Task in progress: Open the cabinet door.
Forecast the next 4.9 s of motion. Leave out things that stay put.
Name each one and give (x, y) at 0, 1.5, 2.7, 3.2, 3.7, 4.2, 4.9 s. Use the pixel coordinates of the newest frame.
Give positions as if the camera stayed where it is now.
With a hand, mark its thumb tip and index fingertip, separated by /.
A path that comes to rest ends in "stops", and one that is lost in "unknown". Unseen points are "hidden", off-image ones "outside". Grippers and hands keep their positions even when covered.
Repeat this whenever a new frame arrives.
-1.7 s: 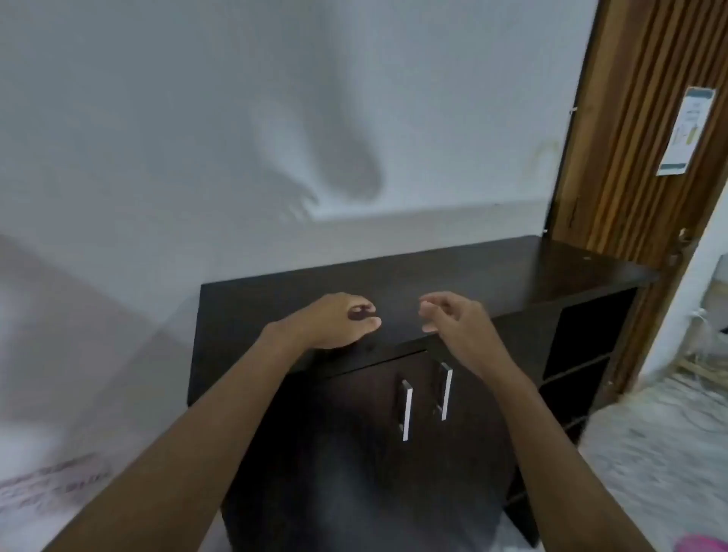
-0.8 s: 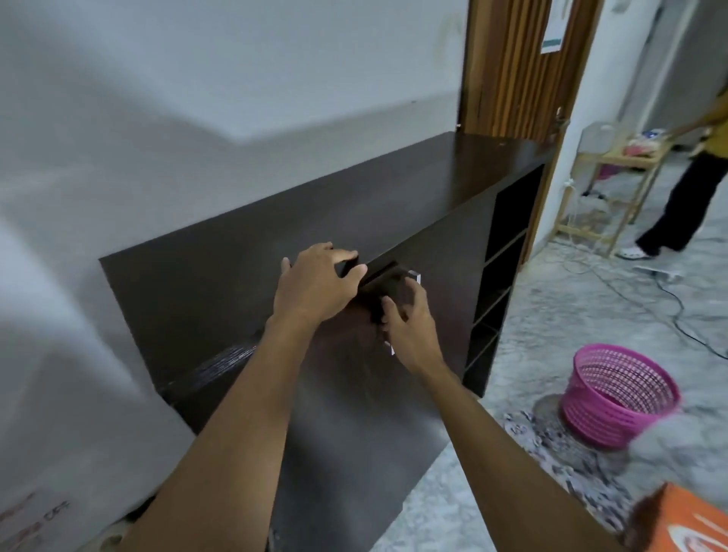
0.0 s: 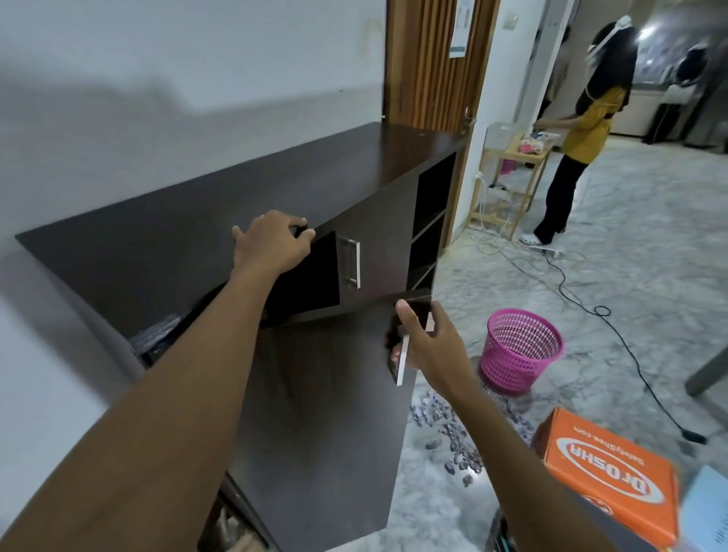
dark cabinet door (left-hinged): (324, 427) outside stops
dark cabinet door (right-hinged): (378, 262) (378, 262) (401, 276) (435, 290) (430, 299) (470, 297) (475, 286)
left hand: (311, 229)/(303, 222) (230, 297)/(214, 272) (338, 213)/(328, 200) (337, 213)/(329, 201) (335, 214)/(328, 203) (367, 198)/(362, 188) (377, 189)/(372, 182)
right hand: (400, 302)/(403, 312) (327, 419)/(306, 400) (351, 240)/(354, 247) (429, 233)/(440, 258) (420, 236)/(423, 211) (524, 225)/(513, 213) (502, 226)/(533, 197)

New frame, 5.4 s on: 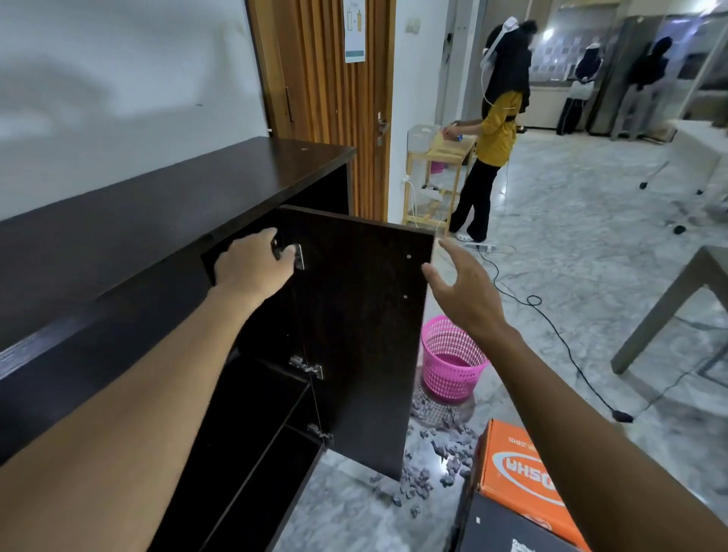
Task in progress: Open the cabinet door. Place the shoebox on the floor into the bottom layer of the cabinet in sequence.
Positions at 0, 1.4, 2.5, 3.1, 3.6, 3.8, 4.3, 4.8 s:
black Onitsuka Tiger shoebox: (512, 532) outside outside outside outside outside outside outside
left hand: (292, 247)/(272, 233) outside/(480, 523) outside/(358, 545) outside outside outside outside outside/(218, 549)
right hand: (426, 264)/(443, 238) outside outside/(459, 530) (320, 535)/(333, 496) (281, 538)/(290, 503) (271, 539)/(288, 497) (271, 540)/(282, 511) (255, 532)/(254, 513)

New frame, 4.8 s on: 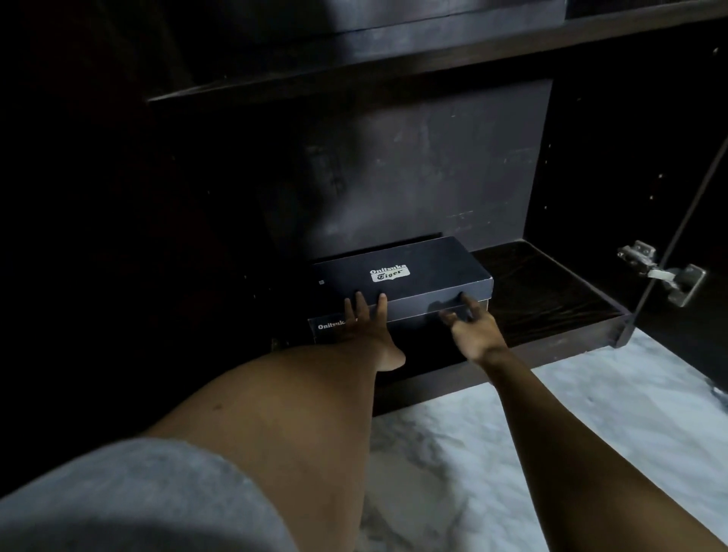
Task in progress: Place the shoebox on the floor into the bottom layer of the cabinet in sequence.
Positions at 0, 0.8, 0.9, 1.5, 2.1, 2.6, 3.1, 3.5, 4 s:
tan shoebox with diamond logo: hidden hidden hidden hidden hidden hidden hidden outside (501, 279)
left hand: (391, 356)/(381, 292) (489, 339)/(474, 302) (543, 352)/(523, 309) unknown
right hand: (441, 317)/(453, 299) (561, 309)/(568, 285) (647, 322)/(645, 297) unknown

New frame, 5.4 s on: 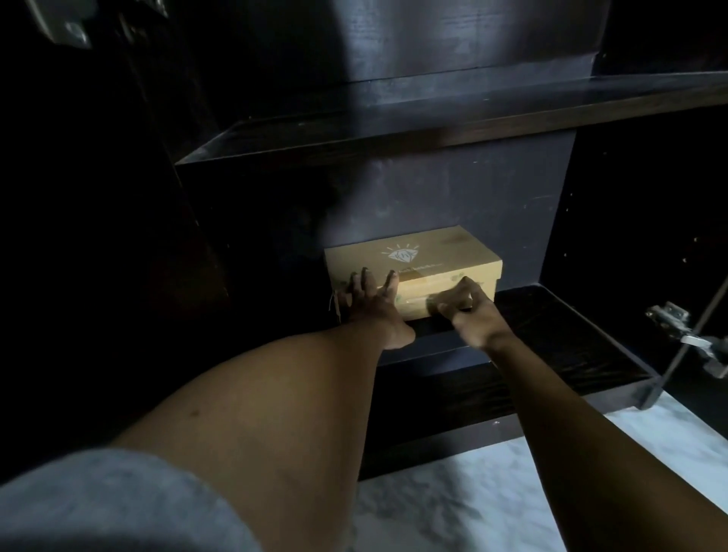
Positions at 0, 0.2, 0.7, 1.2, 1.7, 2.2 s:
tan shoebox with diamond logo: (412, 273) (414, 273) (439, 291) (439, 291) hidden hidden
left hand: (397, 333)/(394, 269) (398, 334)/(393, 270) (553, 371)/(524, 351) unknown
right hand: (438, 308)/(454, 286) (449, 306)/(463, 283) (634, 361)/(640, 335) unknown

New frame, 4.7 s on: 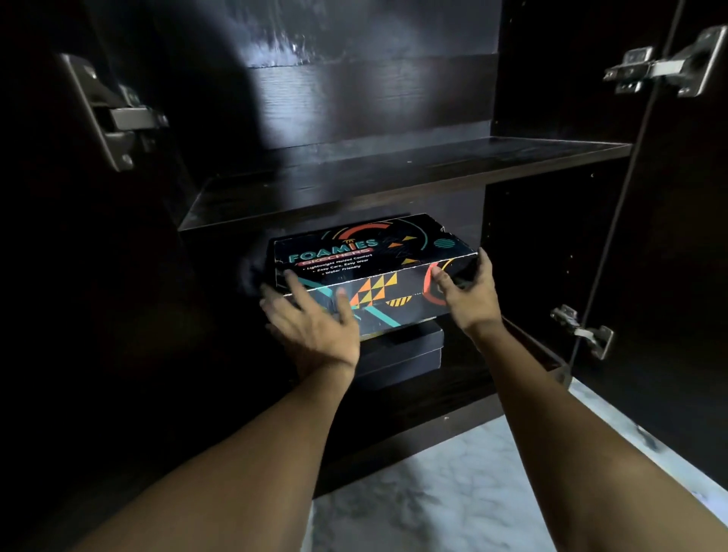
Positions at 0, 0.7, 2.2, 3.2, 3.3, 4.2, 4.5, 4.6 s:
black patterned Foamies shoebox: (366, 273) (360, 264) (386, 279) stops
left hand: (342, 286)/(293, 274) (359, 287)/(337, 237) outside unknown
right hand: (430, 267)/(478, 248) (395, 276)/(421, 246) outside unknown

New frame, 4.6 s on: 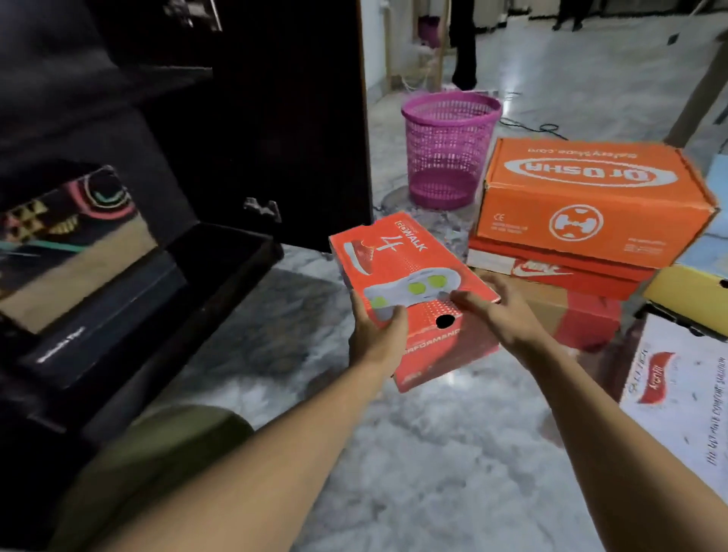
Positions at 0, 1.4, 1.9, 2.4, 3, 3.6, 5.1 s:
red GoWalk 4 shoebox: (412, 296) (247, 227) (228, 223) (220, 223) (200, 219) (206, 222) hidden
right hand: (453, 293)/(463, 283) (284, 215)/(288, 202) (276, 227)/(282, 219) (266, 245)/(276, 234) (236, 245)/(247, 233) (326, 220)/(330, 214) (680, 458)/(710, 468)

